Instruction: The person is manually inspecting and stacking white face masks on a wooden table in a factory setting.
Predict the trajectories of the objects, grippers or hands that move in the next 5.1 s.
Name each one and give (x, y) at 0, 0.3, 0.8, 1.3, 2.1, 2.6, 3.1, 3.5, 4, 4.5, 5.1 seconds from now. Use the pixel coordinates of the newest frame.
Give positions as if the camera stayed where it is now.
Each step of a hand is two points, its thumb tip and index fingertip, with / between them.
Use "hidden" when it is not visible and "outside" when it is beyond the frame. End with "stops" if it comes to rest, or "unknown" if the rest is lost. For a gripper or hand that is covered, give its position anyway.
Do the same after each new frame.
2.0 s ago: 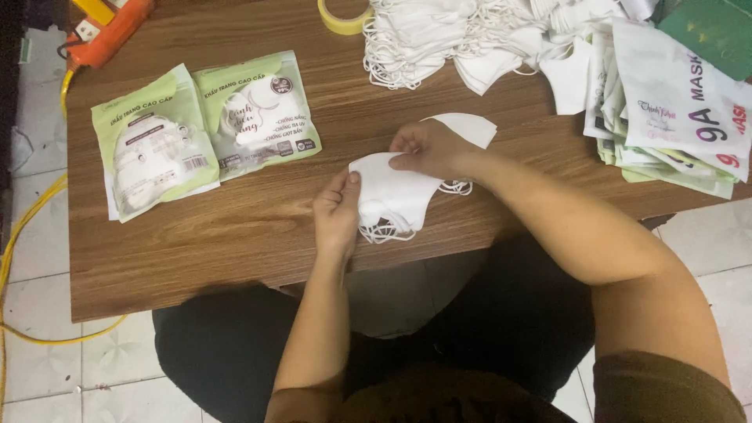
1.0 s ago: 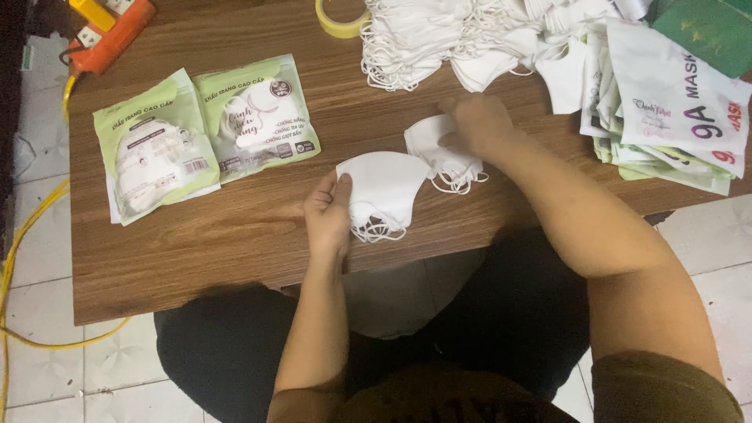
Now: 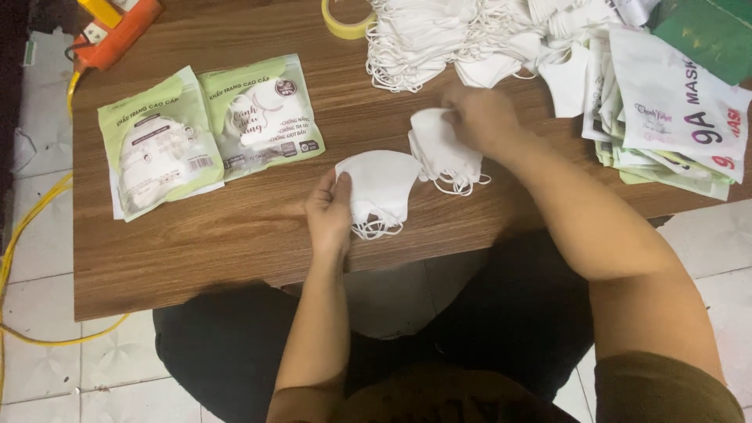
stack of white face masks: (376, 192) (374, 191) (387, 201) (388, 201) (387, 198) (386, 198) (384, 199) (383, 197) (382, 204) (386, 202) (384, 198)
white face mask: (447, 141) (436, 134) (400, 184) (398, 186) (398, 185) (394, 185) (393, 188) (385, 189) hidden hidden hidden
white face mask: hidden hidden (465, 138) (465, 138) (465, 138) (465, 138) (460, 151) (454, 128) (409, 188) (402, 187) (402, 182)
left hand: (341, 177)/(342, 166) (343, 179)/(342, 167) (353, 177)/(356, 170) (358, 179)/(362, 173) (356, 180)/(360, 174) (355, 180)/(358, 172) (353, 180)/(356, 172) (352, 183)/(355, 171) (353, 179)/(358, 173) stops
right hand: (449, 114)/(452, 110) (449, 111)/(446, 106) (395, 167)/(396, 159) (398, 160)/(399, 155) (450, 140)/(448, 116) (449, 139)/(447, 122) (451, 145)/(451, 123) (463, 111)/(465, 98) (399, 178)/(402, 164) (394, 170)/(395, 163) (456, 142)/(458, 125)

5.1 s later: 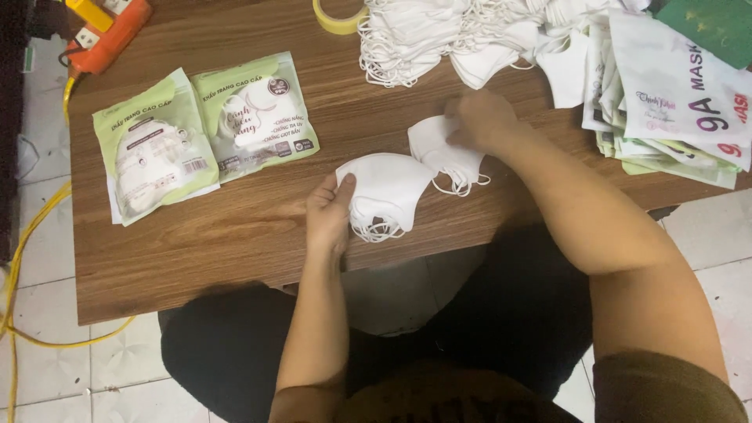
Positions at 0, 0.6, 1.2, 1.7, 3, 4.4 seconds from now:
white face mask: (447, 147) (447, 147) (449, 147) (430, 99) (382, 187) hidden
white face mask: hidden hidden hidden (449, 150) (445, 146) (384, 183)
right hand: (453, 135)/(455, 118) (453, 137)/(451, 118) (462, 136)/(457, 112) (458, 82)/(457, 73) (451, 133)/(450, 112) (399, 144)/(400, 140)

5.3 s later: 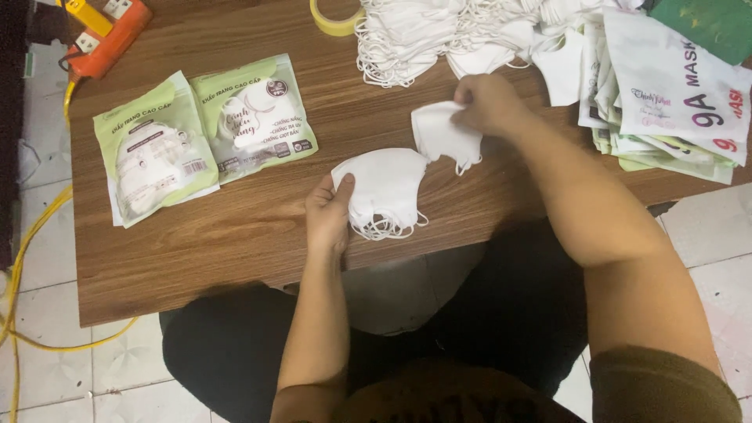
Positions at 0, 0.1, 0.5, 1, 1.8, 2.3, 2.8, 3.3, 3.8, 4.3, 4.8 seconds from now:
stack of white face masks: (380, 192) (380, 191) (376, 191) (380, 195) (381, 194) (393, 191) (391, 186) (391, 183) (384, 193) (397, 192) (401, 189)
white face mask: (448, 130) (448, 119) (438, 112) (388, 178) (388, 180) (393, 179) (390, 174) (390, 171) (386, 183) (399, 180) (403, 178)
small bundle of white face masks: hidden hidden hidden hidden hidden outside outside (417, 53) (481, 136) (465, 131) (465, 131)
left hand: (347, 180)/(352, 173) (346, 180)/(350, 171) (343, 180)/(347, 172) (337, 171)/(347, 169) (335, 171)/(347, 169) (365, 189)/(371, 175) (364, 184)/(367, 170) (364, 182)/(366, 169) (357, 187)/(353, 175) (370, 181)/(368, 170) (377, 178)/(379, 167)
right hand: (459, 123)/(459, 109) (464, 110)/(465, 96) (457, 99)/(452, 81) (389, 164)/(392, 153) (390, 158)/(390, 150) (417, 63)/(413, 54) outside (480, 70)/(445, 45) (485, 103)/(472, 97) (466, 120)/(466, 96) (470, 116)/(466, 87)

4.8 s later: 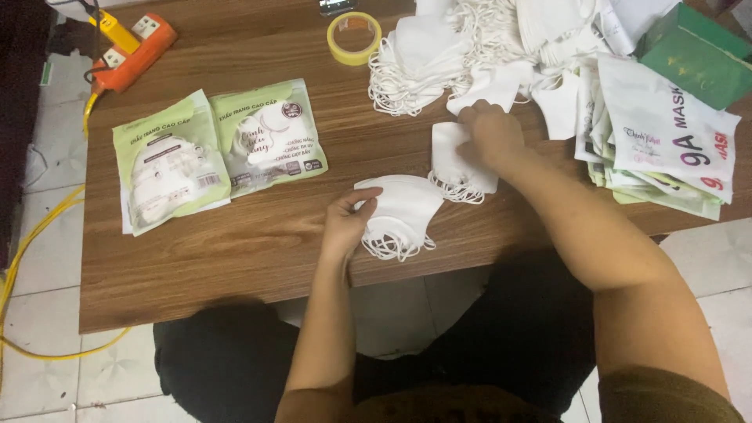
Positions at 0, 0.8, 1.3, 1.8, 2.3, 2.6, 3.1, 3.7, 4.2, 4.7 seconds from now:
stack of white face masks: (398, 214) (397, 218) (399, 213) (391, 206) (388, 205) (388, 212) (394, 217) (391, 213) stops
white face mask: (463, 153) (424, 202) (402, 201) (391, 193) (388, 194) hidden hidden hidden hidden hidden
white face mask: hidden hidden hidden (466, 161) (468, 144) (427, 187) (404, 201) (384, 189) (376, 192) (381, 197)
left hand: (375, 202)/(378, 192) (370, 187)/(379, 189) (373, 195)/(377, 193) (348, 186)/(353, 180) (346, 188)/(352, 178) (352, 186)/(361, 181) (366, 192)/(373, 183) (346, 188)/(353, 177) (332, 184)/(337, 176) (341, 186)/(346, 179)
right hand: (466, 149)/(463, 123) (424, 186)/(425, 175) (433, 159)/(431, 152) (468, 164)/(471, 133) (473, 142)/(467, 110) (425, 191)/(417, 173) (401, 206)/(399, 186) (416, 192)/(417, 178) (467, 167)/(464, 134) (466, 166)/(465, 130)

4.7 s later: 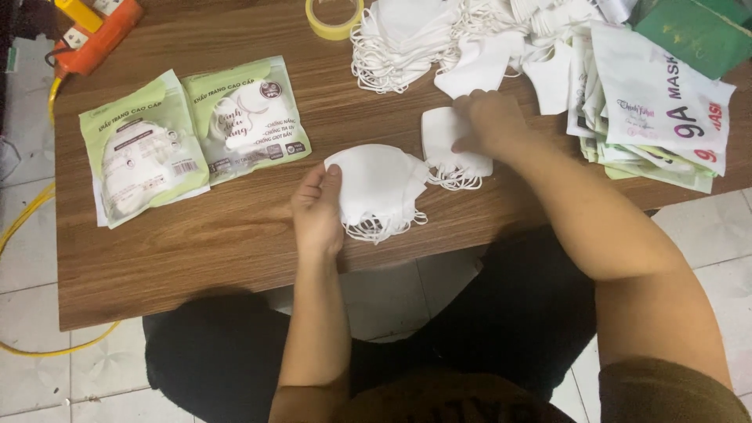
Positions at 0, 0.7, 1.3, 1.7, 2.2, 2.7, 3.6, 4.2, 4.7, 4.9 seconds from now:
stack of white face masks: (378, 193) (379, 192) (373, 195) (388, 204) (376, 195) (380, 196) (380, 193) (390, 203) (381, 194) (376, 191)
white face mask: (456, 139) (457, 139) (424, 160) (397, 185) (377, 179) (381, 183) (373, 180) hidden hidden hidden
white face mask: hidden hidden hidden (464, 135) (464, 135) (458, 141) (448, 144) (410, 188) (383, 178) (376, 176)
left hand: (331, 169)/(336, 162) (334, 168)/(339, 159) (335, 167)/(342, 158) (353, 172)/(357, 161) (324, 166)/(331, 156) (336, 167)/(340, 158) (339, 171)/(343, 158) (360, 173)/(369, 164) (336, 168)/(341, 155) (328, 168)/(333, 157)
right hand: (460, 145)/(457, 107) (467, 116)/(465, 110) (428, 131)/(422, 121) (393, 162)/(391, 154) (451, 139)/(443, 104) (450, 142)/(443, 104) (457, 136)/(448, 120) (403, 172)/(404, 162) (434, 123)/(429, 116) (467, 132)/(462, 108)

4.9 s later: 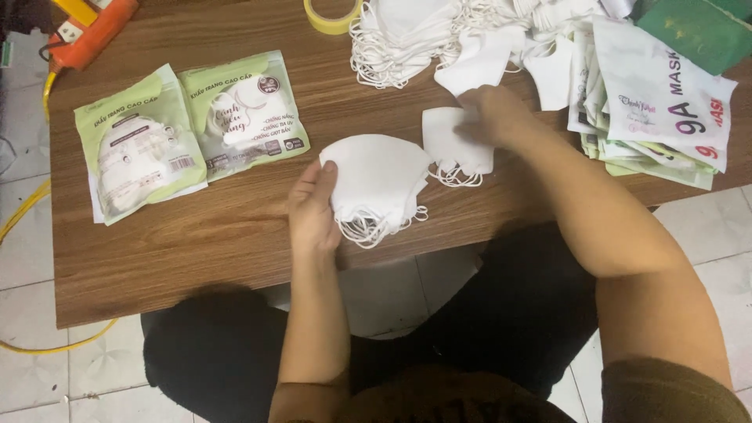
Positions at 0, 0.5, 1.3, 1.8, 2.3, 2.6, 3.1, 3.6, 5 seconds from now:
white face mask: (457, 137) (453, 139) (384, 182) (377, 179) (380, 182) (380, 181) (376, 184) (377, 182) hidden
white face mask: hidden hidden (460, 140) (460, 140) (460, 140) (457, 145) (452, 142) (428, 149) (400, 185)
left hand: (327, 166)/(331, 155) (339, 165)/(343, 156) (353, 168)/(354, 158) (342, 166)/(343, 156) (349, 169)/(350, 156) (348, 169)/(350, 156) (347, 167)/(350, 156) (346, 171)/(350, 158) (358, 185)/(364, 169)
right hand: (466, 129)/(462, 105) (464, 117)/(460, 106) (392, 158)/(393, 151) (462, 134)/(457, 108) (462, 134)/(459, 109) (463, 128)/(456, 111) (457, 115)/(454, 107) (431, 117)/(428, 111) (453, 115)/(455, 113)

